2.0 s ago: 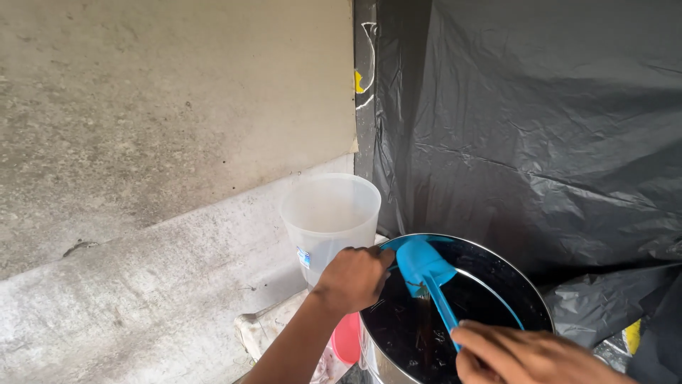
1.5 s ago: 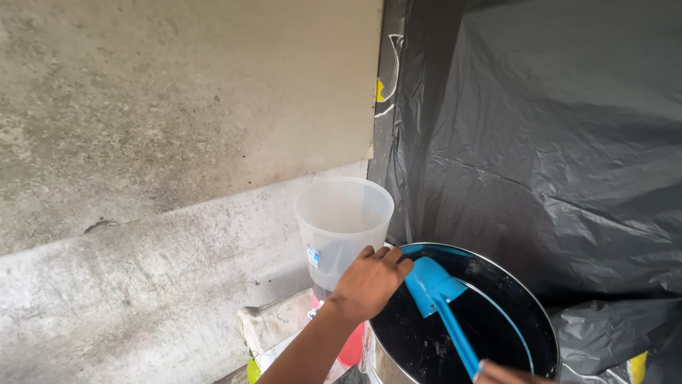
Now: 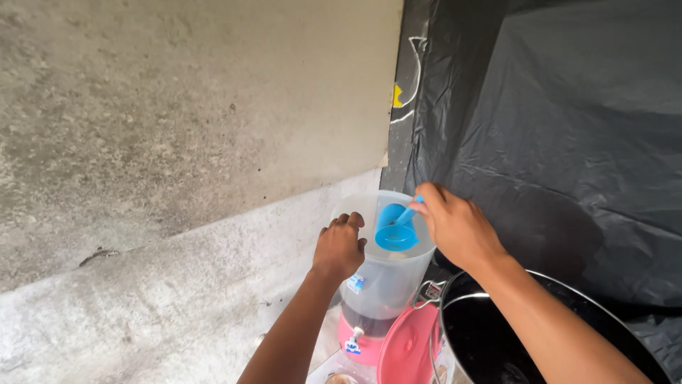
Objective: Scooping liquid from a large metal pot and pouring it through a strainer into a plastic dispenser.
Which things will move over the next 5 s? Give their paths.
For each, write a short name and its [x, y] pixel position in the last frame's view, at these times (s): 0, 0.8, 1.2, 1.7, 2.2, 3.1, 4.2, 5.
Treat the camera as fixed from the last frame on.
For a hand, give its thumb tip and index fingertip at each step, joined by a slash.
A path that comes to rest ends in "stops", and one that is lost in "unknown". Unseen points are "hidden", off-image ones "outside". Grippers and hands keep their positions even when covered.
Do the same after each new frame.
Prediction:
blue long-handled plastic ladle: [399, 224] [369, 236] [387, 249] [400, 256] stops
white cloth strainer with wire handle: [340, 379] [340, 379] [340, 379] [340, 379] [340, 379] [340, 379] [336, 370] [323, 381]
left hand: [362, 241]/[360, 227] [356, 238]/[357, 229] [354, 245]/[354, 242] [364, 254]/[359, 255] [335, 310]/[336, 308] outside outside outside
right hand: [416, 205]/[420, 198] [379, 213]/[383, 207] [406, 228]/[416, 226] [379, 254]/[388, 241] [350, 335]/[350, 317] outside outside [355, 382]/outside

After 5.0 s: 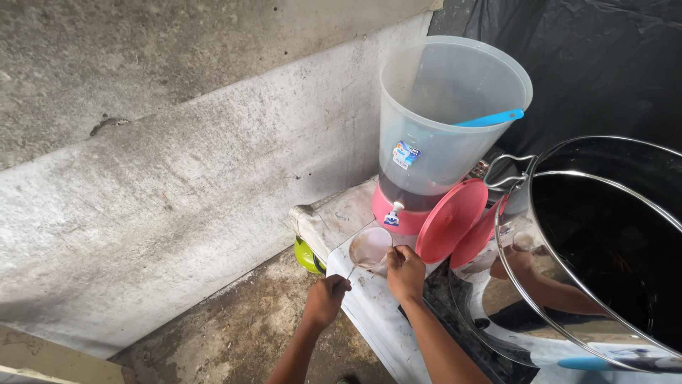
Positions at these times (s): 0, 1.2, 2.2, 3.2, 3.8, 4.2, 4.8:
blue long-handled plastic ladle: [474, 123] hidden [444, 127] [495, 85] [547, 63] [671, 103] [603, 263]
white cloth strainer with wire handle: [371, 249] [473, 83] [501, 9] [488, 28] [497, 46] [526, 53] [541, 78]
left hand: [345, 280]/[348, 288] [389, 141]/[397, 150] [410, 89]/[422, 100] [409, 93]/[421, 102] [413, 98]/[425, 110] [421, 101]/[436, 105] [428, 102]/[440, 111]
right hand: [391, 247]/[389, 252] [474, 90]/[478, 105] [467, 118]/[481, 112] [613, 140]/[572, 117] outside/[667, 106] outside outside

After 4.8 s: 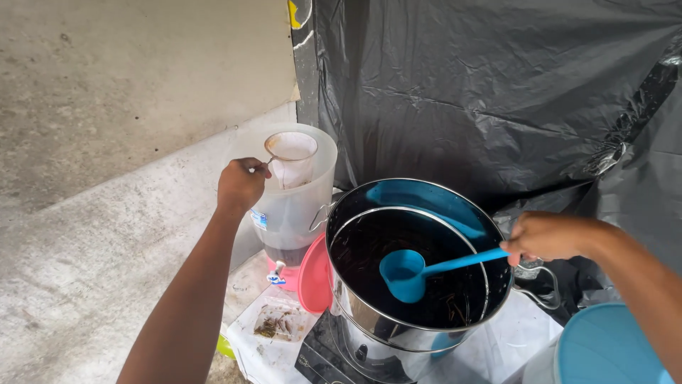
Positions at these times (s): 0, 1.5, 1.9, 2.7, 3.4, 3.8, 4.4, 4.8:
blue long-handled plastic ladle: [428, 270] [409, 268] [401, 266] [409, 250] [410, 241] [398, 256] [391, 268] [399, 258]
white cloth strainer with wire handle: [291, 149] [293, 148] [290, 149] [295, 144] [301, 155] [303, 157] stops
left hand: [257, 173]/[270, 178] [259, 167]/[264, 167] [263, 168]/[262, 171] [264, 170]/[274, 172] [267, 173]/[277, 177] [272, 172]/[279, 179] stops
right hand: [502, 245]/[513, 269] [468, 255]/[475, 271] [468, 256]/[481, 270] [487, 248]/[470, 256] [475, 265]/[461, 261] [440, 270]/[451, 276] [435, 280]/[448, 284] [449, 266]/[450, 280]

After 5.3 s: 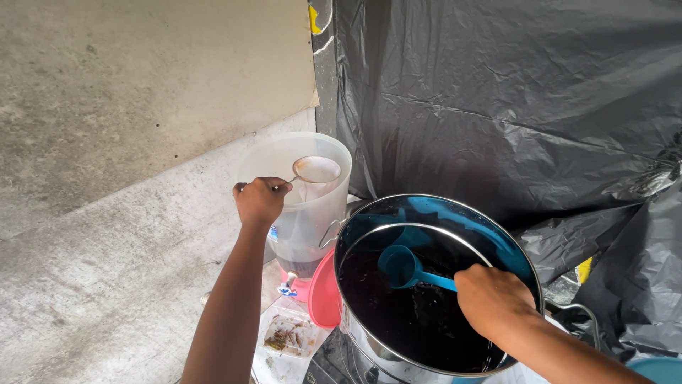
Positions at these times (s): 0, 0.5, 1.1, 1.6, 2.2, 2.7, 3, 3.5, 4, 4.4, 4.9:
blue long-handled plastic ladle: [420, 275] [422, 277] [444, 291] [433, 282] [439, 288] [427, 265] [422, 256] [408, 264] [423, 285] [432, 273] [407, 269]
right hand: [483, 288]/[469, 302] [487, 288]/[473, 302] [504, 290]/[492, 303] [506, 279]/[530, 283] [490, 280]/[529, 273] [485, 266]/[519, 273] [504, 269]/[502, 285] [498, 294]/[489, 308] [488, 300]/[481, 315] [483, 314]/[474, 320] [480, 317]/[468, 293]

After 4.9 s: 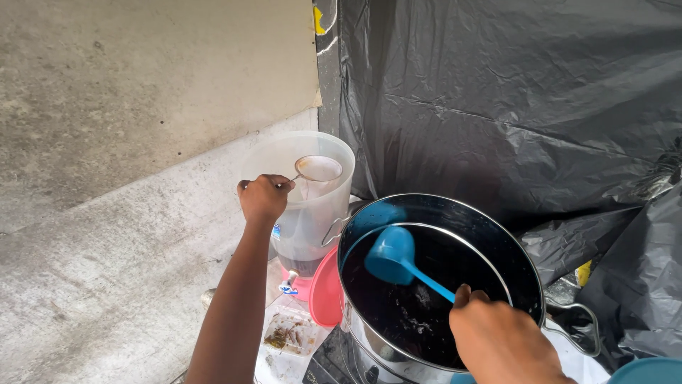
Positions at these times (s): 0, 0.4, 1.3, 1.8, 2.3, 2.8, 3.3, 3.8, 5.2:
blue long-handled plastic ladle: [410, 268] [396, 286] [402, 286] [402, 287] [399, 290] [399, 290] [411, 282] [429, 268] [465, 211]
right hand: [483, 316]/[471, 293] [447, 302]/[436, 294] [453, 307]/[444, 308] [455, 305]/[438, 296] [449, 304]/[437, 296] [446, 301]/[447, 306] [483, 272]/[508, 290] [521, 269]/[562, 298] [594, 204]/[619, 240]

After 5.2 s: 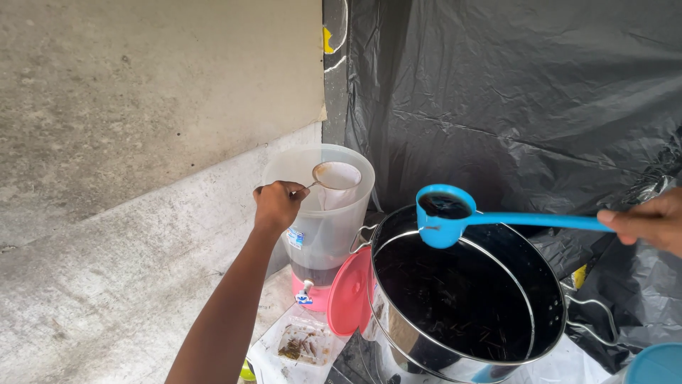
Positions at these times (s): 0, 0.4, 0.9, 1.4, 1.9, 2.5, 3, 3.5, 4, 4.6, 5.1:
blue long-handled plastic ladle: [478, 219] [432, 163] [371, 141] [361, 152] [354, 156] [347, 160] [344, 164] [344, 166] [348, 160] [363, 147] [435, 191]
white cloth strainer with wire handle: [337, 177] [339, 180] [324, 181] [322, 186] [319, 186] [318, 185] [317, 184] [315, 183] [314, 178] [318, 173] [321, 172]
left hand: [299, 192]/[309, 198] [299, 194]/[311, 198] [289, 196]/[298, 200] [289, 198]/[297, 201] [291, 199]/[293, 200] [291, 198]/[292, 199] [292, 196]/[293, 198] [291, 194]/[291, 196] [289, 192]/[288, 193] [291, 194]/[293, 194] [290, 194]/[297, 192]
right hand: [599, 211]/[621, 243] [529, 137]/[557, 174] [429, 125]/[445, 148] [409, 143]/[432, 168] [402, 159]/[418, 160] [396, 178]/[414, 180] [397, 192]/[415, 189] [398, 201]/[415, 200] [403, 199]/[421, 199] [423, 185]/[434, 186] [563, 198]/[560, 226]

